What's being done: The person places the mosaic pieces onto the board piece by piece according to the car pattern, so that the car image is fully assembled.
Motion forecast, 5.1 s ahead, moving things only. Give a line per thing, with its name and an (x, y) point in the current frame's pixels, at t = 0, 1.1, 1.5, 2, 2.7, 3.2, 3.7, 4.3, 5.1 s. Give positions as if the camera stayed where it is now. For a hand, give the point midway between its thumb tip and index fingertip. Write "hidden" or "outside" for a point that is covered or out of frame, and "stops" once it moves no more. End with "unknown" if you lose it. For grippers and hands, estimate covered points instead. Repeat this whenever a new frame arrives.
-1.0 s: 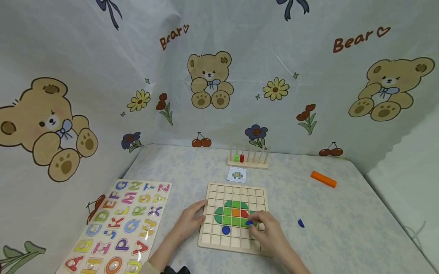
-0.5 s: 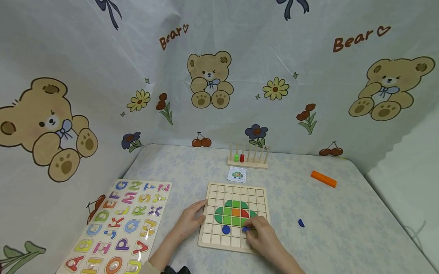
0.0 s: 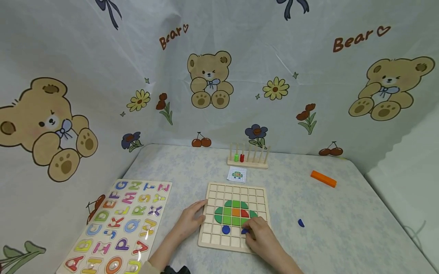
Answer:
blue semicircle mosaic piece: (301, 223) (301, 223) (301, 223) (301, 223) (301, 222) (300, 222) (299, 221) (292, 215) (249, 226)
right hand: (247, 233) (245, 231) (274, 215) (307, 221) (305, 224) (305, 224) (304, 223) (295, 216) (251, 228)

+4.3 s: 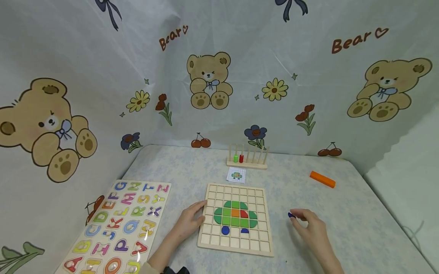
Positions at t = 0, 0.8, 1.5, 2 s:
blue semicircle mosaic piece: (291, 215) (248, 227) (246, 233) (244, 234)
right hand: (294, 216) (250, 228) (247, 235) (246, 236)

